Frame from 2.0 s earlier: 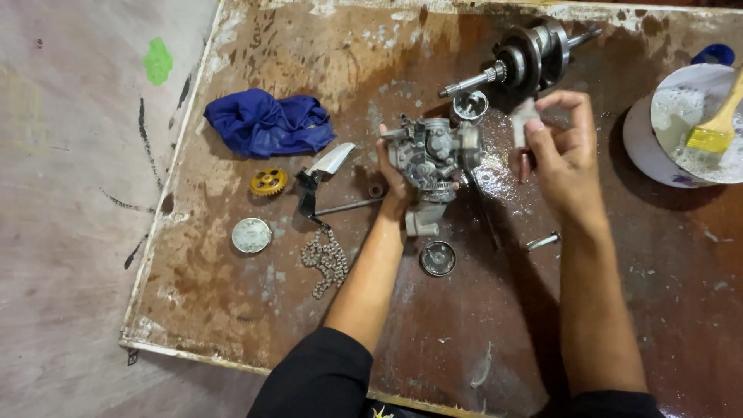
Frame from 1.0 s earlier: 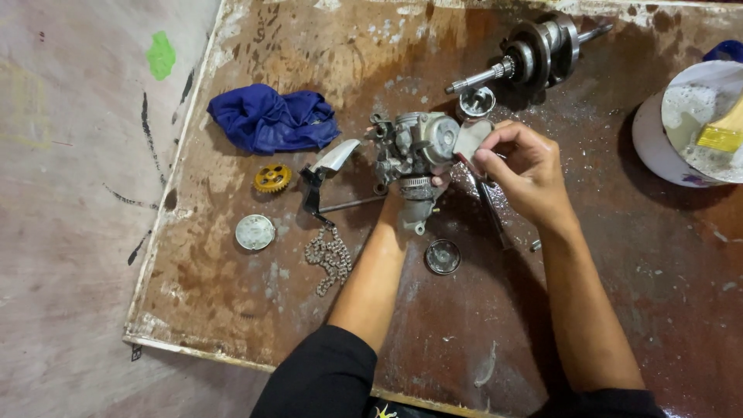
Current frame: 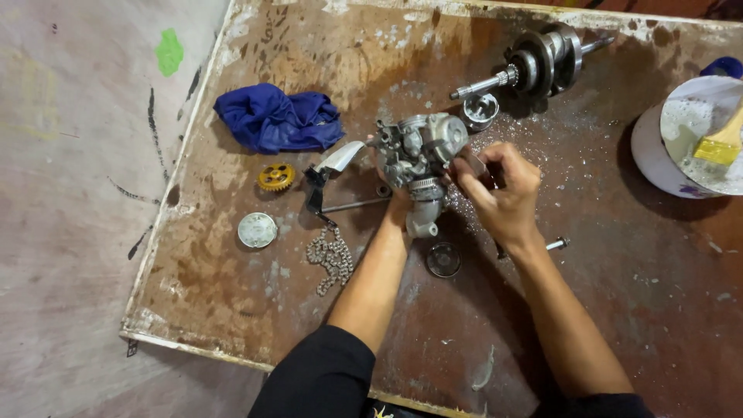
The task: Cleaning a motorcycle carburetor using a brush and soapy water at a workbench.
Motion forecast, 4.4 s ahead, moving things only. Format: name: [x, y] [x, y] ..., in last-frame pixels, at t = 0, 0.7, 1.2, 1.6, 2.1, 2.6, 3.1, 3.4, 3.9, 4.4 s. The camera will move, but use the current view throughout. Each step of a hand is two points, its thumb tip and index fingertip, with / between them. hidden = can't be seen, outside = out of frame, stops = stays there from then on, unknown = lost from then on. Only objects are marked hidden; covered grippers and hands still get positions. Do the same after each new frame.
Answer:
grey metal carburetor: [420, 158] [415, 162] [425, 174] [430, 174] [439, 178] [441, 177] stops
small reddish piece of sandpaper: [470, 165] [502, 154] [488, 159] [478, 145] [485, 154] [485, 160] [477, 169] [473, 162] [487, 146] [491, 165]
left hand: [405, 146]/[444, 148] [405, 142]/[439, 136] [411, 134]/[454, 140] [397, 132]/[461, 144] [399, 136]/[461, 139] [394, 130]/[464, 147] [394, 128]/[465, 138] [393, 128]/[463, 137] [364, 163]/[422, 169] [382, 133]/[453, 137]
right hand: [464, 164]/[478, 164] [491, 144]/[509, 143] [469, 170]/[481, 138] [489, 151]/[477, 144] [493, 143]/[486, 149] [489, 147]/[484, 150] [483, 153]/[478, 158] [474, 155]/[475, 157] [498, 143]/[487, 137] [497, 147]/[489, 149]

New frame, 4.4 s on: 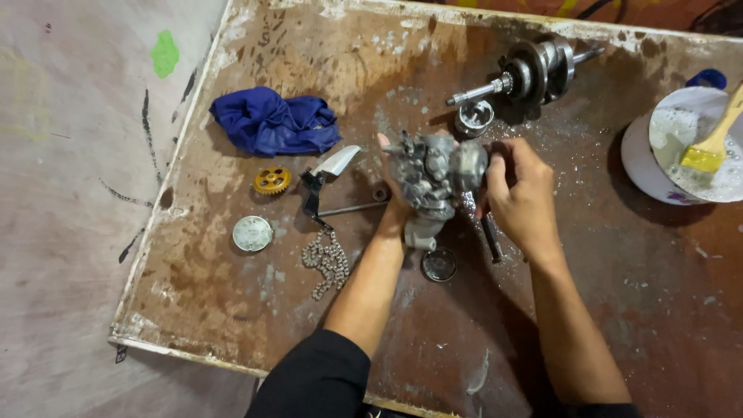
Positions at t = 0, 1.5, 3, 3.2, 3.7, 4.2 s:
grey metal carburetor: [433, 179] [450, 175] [448, 153] [449, 156] [454, 157] [461, 166]
small reddish piece of sandpaper: [488, 174] [502, 153] [487, 182] [491, 164] [489, 182] [504, 166]
left hand: [378, 139]/[448, 145] [389, 136]/[466, 138] [393, 140]/[396, 118] [394, 136]/[400, 119] [395, 138]/[401, 122] [398, 141]/[434, 119]
right hand: [494, 157]/[486, 159] [504, 146]/[503, 148] [503, 164]/[494, 151] [495, 159]/[488, 141] [496, 149]/[494, 150] [506, 134]/[506, 134]

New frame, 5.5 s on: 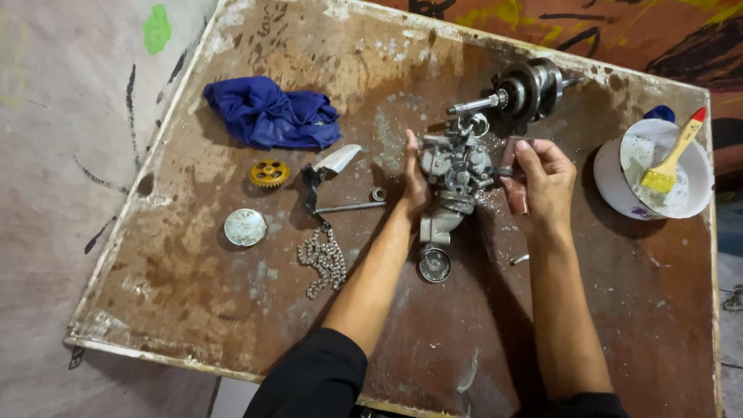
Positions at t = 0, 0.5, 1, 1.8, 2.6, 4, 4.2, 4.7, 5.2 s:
grey metal carburetor: [455, 176] [459, 178] [457, 177] [456, 181] [435, 186] [420, 175] [421, 177] [426, 185] [426, 185]
small reddish piece of sandpaper: [513, 176] [559, 167] [512, 204] [542, 205] [490, 181] [471, 152] [478, 160] [489, 166] [478, 170]
left hand: [409, 147]/[410, 129] [405, 143]/[439, 143] [403, 146]/[408, 129] [392, 144]/[443, 151] [419, 161]/[448, 160] [352, 207]/[375, 199] [350, 204]/[373, 195] [354, 200]/[375, 190] [407, 167]/[427, 155]
right hand: [521, 145]/[520, 150] [583, 135]/[577, 138] [521, 188]/[520, 182] [541, 174]/[550, 174] [491, 165]/[493, 161] [477, 173]/[474, 137] [482, 167]/[476, 138] [492, 162]/[483, 158] [484, 165]/[482, 159]

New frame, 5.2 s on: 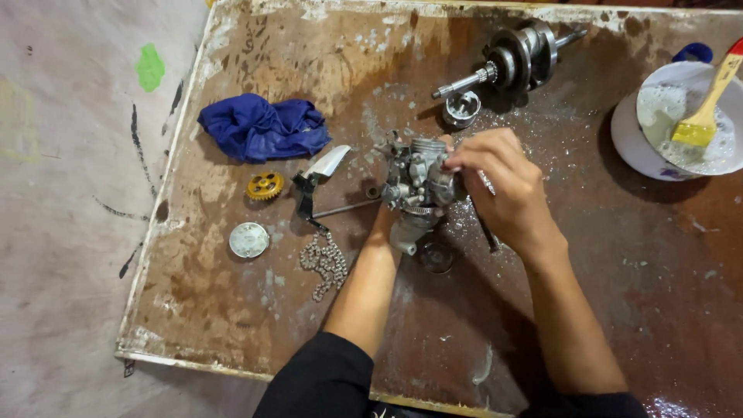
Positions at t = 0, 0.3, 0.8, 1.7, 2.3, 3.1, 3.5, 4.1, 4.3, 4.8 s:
grey metal carburetor: [420, 182] [416, 181] [412, 174] [421, 187] [425, 186] [432, 182] [436, 187] [438, 190] [438, 190] [427, 190]
small reddish piece of sandpaper: [456, 168] [463, 157] [467, 153] [472, 192] [480, 184] [478, 189] [490, 193] [488, 191] [490, 189] [476, 187]
left hand: [396, 168]/[419, 150] [412, 152]/[435, 133] [409, 155]/[428, 138] [427, 151]/[451, 151] [394, 174]/[427, 174] [391, 139]/[446, 140] [392, 144]/[447, 145] [383, 165]/[435, 163] [373, 187]/[420, 185] [350, 197]/[399, 193]
right hand: [463, 161]/[458, 157] [467, 163]/[464, 151] [475, 159]/[470, 144] [476, 189]/[466, 183] [485, 198]/[481, 175] [478, 190]/[479, 187] [489, 195]/[491, 192] [486, 193]/[486, 184] [490, 194]/[489, 189] [475, 188]/[474, 180]

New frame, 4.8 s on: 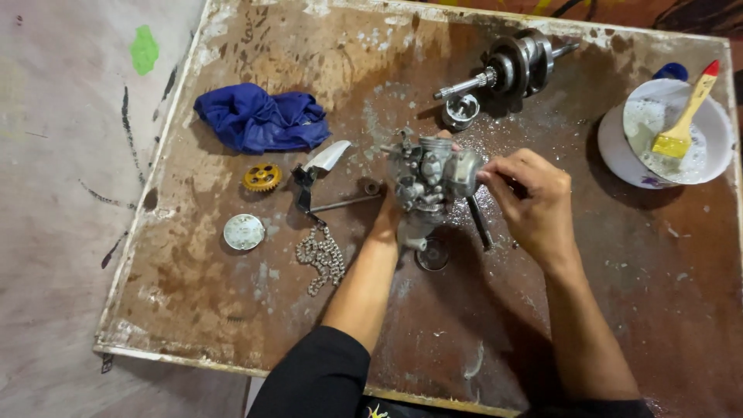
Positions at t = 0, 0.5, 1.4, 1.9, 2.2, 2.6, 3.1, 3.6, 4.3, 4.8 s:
grey metal carburetor: [430, 180] [414, 170] [421, 166] [437, 153] [437, 143] [434, 150] [432, 153] [430, 151] [432, 147] [440, 143]
small reddish piece of sandpaper: [485, 174] [505, 168] [526, 139] hidden hidden hidden hidden hidden hidden hidden
yellow paintbrush with red tip: [684, 121] [684, 121] [684, 121] [684, 121] outside outside outside outside outside outside
left hand: [352, 185]/[401, 182] [344, 182]/[396, 181] [330, 166]/[387, 160] [417, 112]/[494, 105] [409, 118]/[481, 106] [384, 130]/[449, 114] [380, 131]/[448, 117] [376, 133]/[439, 117] [386, 124]/[450, 109] [392, 123]/[450, 112]
right hand: [484, 175]/[484, 167] [500, 183]/[496, 165] [520, 149]/[521, 143] [661, 110]/[673, 100] [686, 138]/[717, 134] outside [709, 125]/[722, 125] [714, 117]/[717, 116] outside outside

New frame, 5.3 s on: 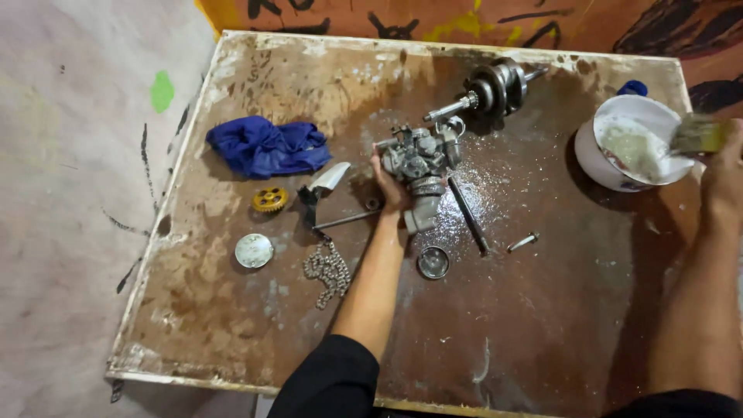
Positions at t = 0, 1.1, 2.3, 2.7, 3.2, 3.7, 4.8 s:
grey metal carburetor: [420, 165] [414, 168] [401, 167] [394, 167] [411, 171] [398, 168] [410, 182]
yellow paintbrush with red tip: hidden [461, 195] [495, 161] [453, 192] [456, 179] [446, 185] [447, 205]
left hand: [368, 158]/[388, 142] [369, 160]/[393, 150] [350, 164]/[406, 136] [347, 169]/[401, 142] [361, 164]/[387, 147] [349, 161]/[392, 141] [357, 167]/[403, 154]

